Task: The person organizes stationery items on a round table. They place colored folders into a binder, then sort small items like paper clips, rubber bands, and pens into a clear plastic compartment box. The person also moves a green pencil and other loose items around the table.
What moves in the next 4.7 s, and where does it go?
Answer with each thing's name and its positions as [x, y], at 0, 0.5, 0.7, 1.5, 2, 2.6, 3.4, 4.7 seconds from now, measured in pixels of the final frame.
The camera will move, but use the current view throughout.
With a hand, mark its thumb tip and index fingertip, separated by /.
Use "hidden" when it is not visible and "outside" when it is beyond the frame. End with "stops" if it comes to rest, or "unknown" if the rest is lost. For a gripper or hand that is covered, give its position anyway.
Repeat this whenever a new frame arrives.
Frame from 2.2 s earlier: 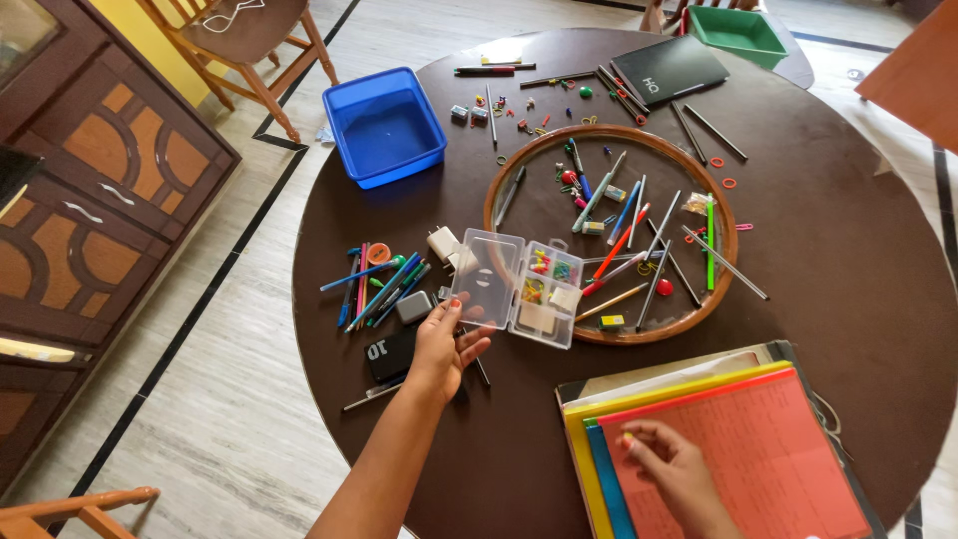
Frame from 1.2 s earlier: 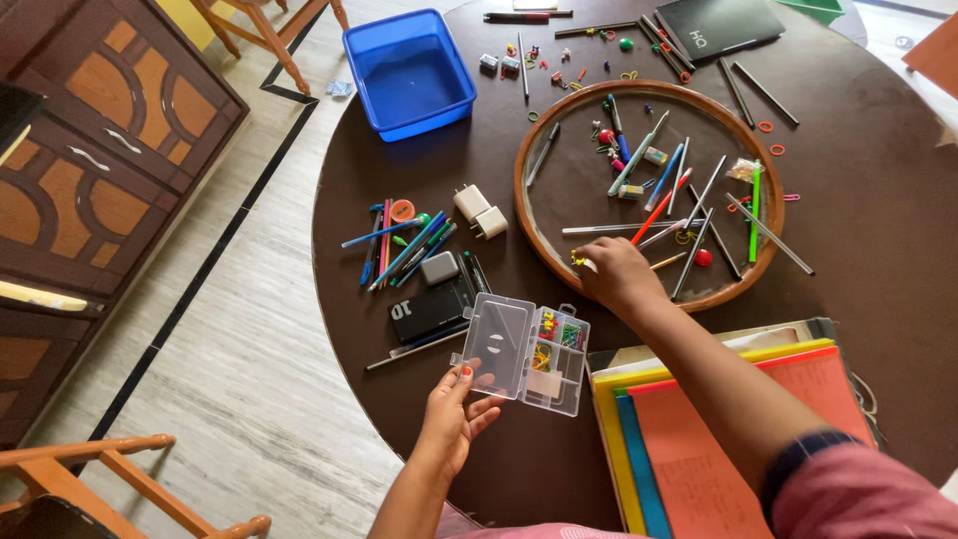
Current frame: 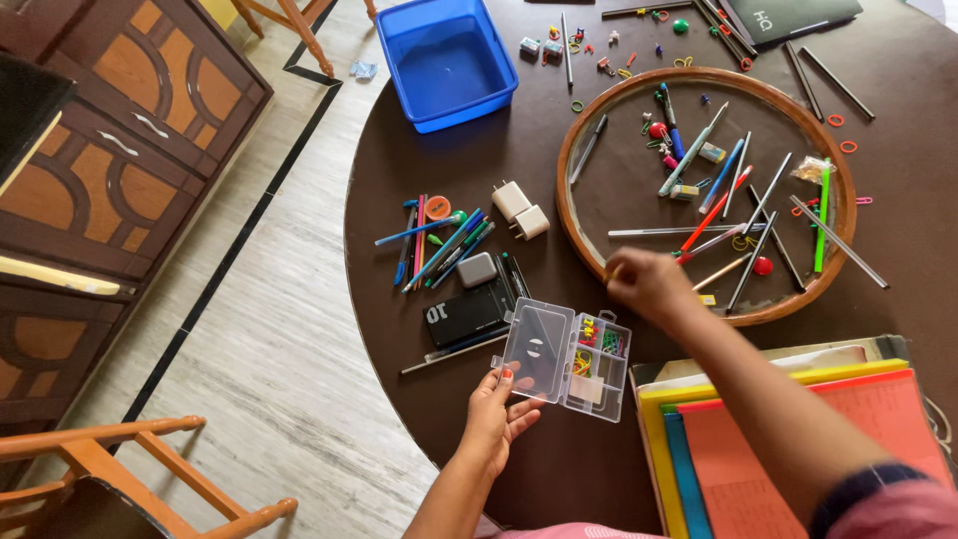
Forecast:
clear plastic compartment box: [566, 356] [564, 359] [587, 373] [945, 493] outside outside outside [866, 244]
left hand: [505, 371]/[516, 365] [509, 374]/[519, 366] [525, 381]/[538, 371] outside/[952, 486] outside outside outside [957, 245]/[899, 282]
right hand: [610, 288]/[609, 274] [621, 345]/[622, 320] [666, 364]/[674, 336] outside outside outside outside outside

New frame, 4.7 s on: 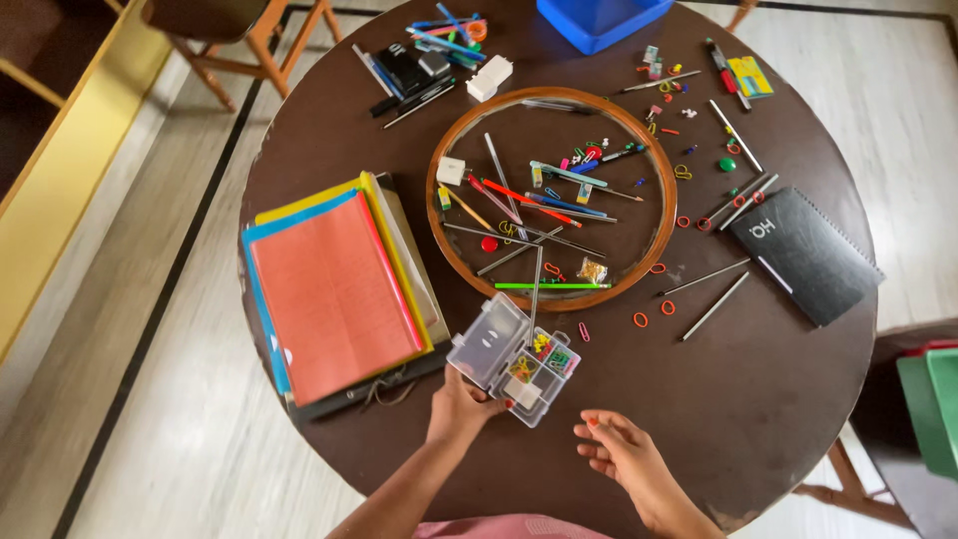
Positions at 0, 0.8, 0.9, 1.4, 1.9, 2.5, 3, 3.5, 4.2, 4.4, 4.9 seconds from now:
clear plastic compartment box: [513, 358] [524, 297] stops
left hand: [510, 402]/[470, 368] [469, 368]/[445, 368] [467, 365]/[442, 366] [467, 359]/[436, 362] [466, 351]/[440, 352] [470, 347]/[444, 350] [471, 347]/[444, 351] [566, 350]/[512, 306] [566, 354]/[494, 305] [566, 353]/[494, 304] [554, 344]/[499, 306]
right hand: [601, 424]/[586, 419] [567, 282]/[550, 273] [563, 279]/[550, 273] [562, 270]/[552, 266] [539, 202]/[531, 193] [519, 206]/[512, 201] [516, 207]/[517, 206] [535, 297]/[533, 294] [542, 302]/[537, 295] [532, 333]/[531, 319] [531, 321]/[536, 319]

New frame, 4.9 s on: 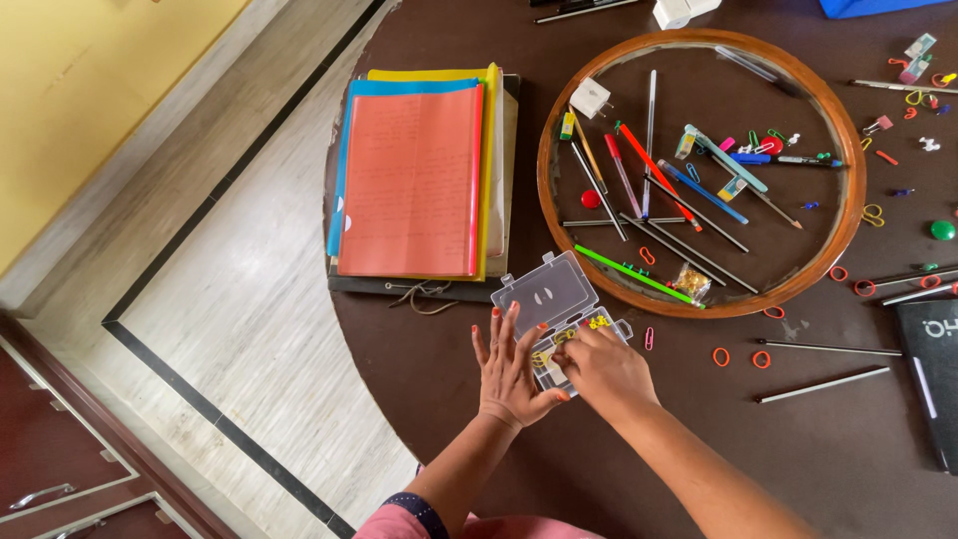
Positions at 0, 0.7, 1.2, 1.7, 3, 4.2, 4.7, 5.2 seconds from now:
left hand: [570, 395]/[539, 322] [565, 385]/[533, 319] [567, 391]/[541, 326] [563, 377]/[540, 338] [567, 393]/[540, 335] stops
right hand: [561, 356]/[570, 356] [560, 373]/[549, 357] [550, 361]/[554, 353] [574, 336]/[575, 334] [619, 267]/[613, 256] [656, 285]/[652, 276] [660, 283]/[658, 277] [630, 260]/[633, 253]

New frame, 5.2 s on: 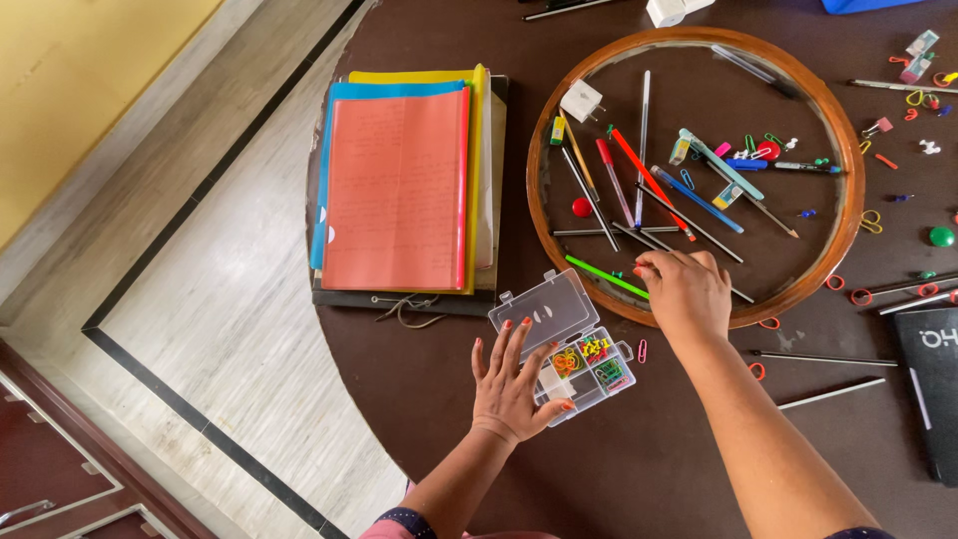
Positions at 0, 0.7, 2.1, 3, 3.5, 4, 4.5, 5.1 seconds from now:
clear plastic compartment box: [561, 343] [561, 343] [561, 343] [561, 343] [523, 369] [523, 373] [505, 368] [499, 356]
bright green pencil: [614, 279] [614, 279] [706, 400] [684, 404] stops
small packet of gold pins: [679, 305] [679, 305] [679, 305] [570, 370] [521, 418] [527, 420] [524, 410] [522, 400]
orange rubber band: [686, 389] [686, 389] [686, 389] [686, 389] [686, 389] [686, 389] [686, 389] [679, 419]
red rubber band: [861, 296] [861, 296] [861, 296] [861, 296] [861, 296] [861, 296] [861, 296] [901, 381]
left hand: [574, 403]/[548, 345] [574, 401]/[548, 343] [527, 388]/[523, 361] [489, 384]/[495, 355] [491, 418]/[507, 393] [498, 453]/[503, 427] [511, 445]/[514, 426] [663, 418]/[670, 393]
right hand: [638, 272]/[642, 265] [614, 317]/[614, 310] [689, 400]/[719, 391] [576, 375]/[593, 365] [522, 445]/[531, 429] [511, 454]/[524, 429] [615, 464]/[617, 448] [839, 356]/[850, 340]

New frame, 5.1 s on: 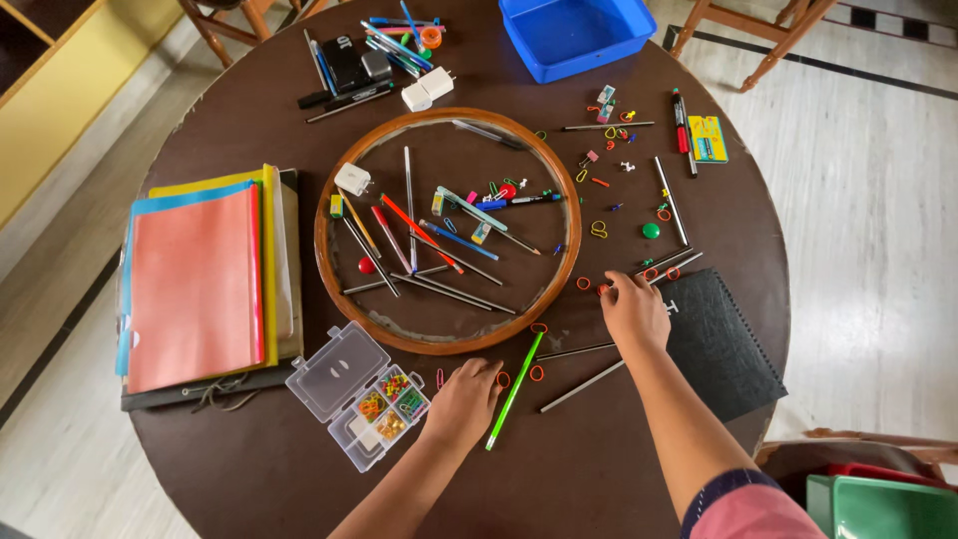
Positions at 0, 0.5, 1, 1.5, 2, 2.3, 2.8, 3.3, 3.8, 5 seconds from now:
orange rubber band: [501, 380] [512, 378] [523, 375] hidden hidden hidden hidden hidden hidden hidden
red rubber band: [539, 328] [539, 328] [539, 328] [552, 326] [598, 379] [563, 397] [419, 410] [346, 394] hidden hidden
red rubber band: [584, 283] [591, 279] [573, 310] hidden hidden hidden hidden hidden hidden hidden
left hand: [498, 387]/[499, 364] [517, 377]/[518, 373] [517, 377]/[514, 374] [538, 378]/[546, 360] [524, 389]/[539, 377] [522, 390]/[526, 372] [345, 397]/[331, 388] [321, 398]/[314, 387] [307, 401]/[327, 380] [457, 384]/[464, 367]
right hand: [607, 293]/[611, 280] [599, 277]/[599, 272] [578, 307]/[582, 296] [561, 330]/[566, 326] [608, 385]/[610, 381] [568, 403]/[574, 399] [424, 414]/[432, 408] [349, 396]/[359, 392] [353, 412]/[350, 400] [601, 335]/[600, 328]

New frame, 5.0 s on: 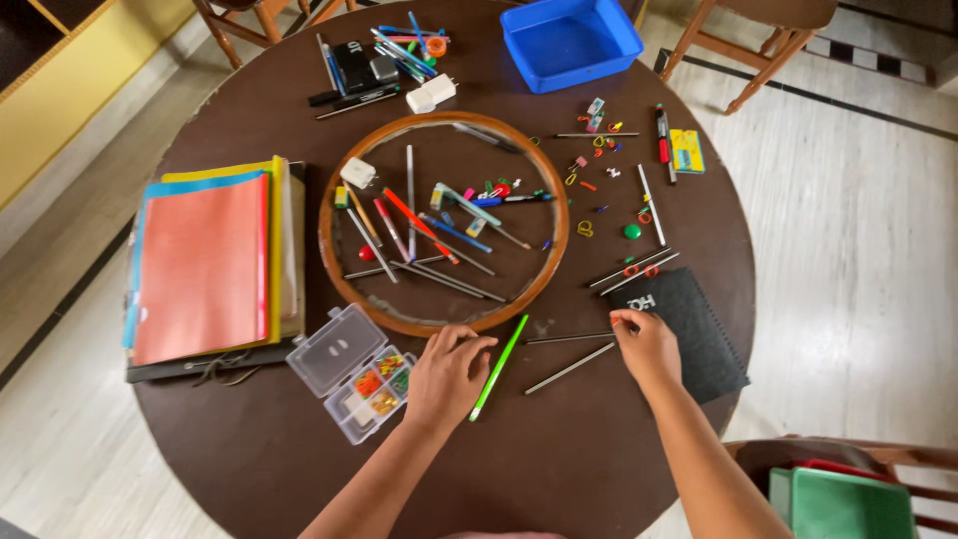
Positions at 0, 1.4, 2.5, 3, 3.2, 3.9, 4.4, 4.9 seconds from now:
silver-gray pencil: [570, 368] [642, 372] [633, 366] stops
thin dark pencil: [570, 338] [637, 338] [635, 327] stops
red rubber band: [644, 217] [644, 217] [677, 213] [661, 211] [620, 216] [617, 269] [614, 313] [485, 382]
yellow rubber band: [585, 229] [585, 229] [585, 229] [585, 229] [585, 229] [594, 278] [601, 318] hidden
left hand: [484, 356]/[491, 341] [648, 366]/[596, 297] [651, 368]/[599, 295] [651, 368]/[596, 295] [649, 365]/[594, 293] [645, 366]/[591, 292] [626, 332]/[582, 301] [478, 381]/[485, 379]
right hand: [616, 320]/[614, 314] [670, 267]/[674, 263] [682, 211]/[684, 213] [667, 215]/[670, 215] [629, 213]/[631, 214] [620, 224]/[623, 224] [618, 314]/[607, 317] [489, 388]/[481, 393]

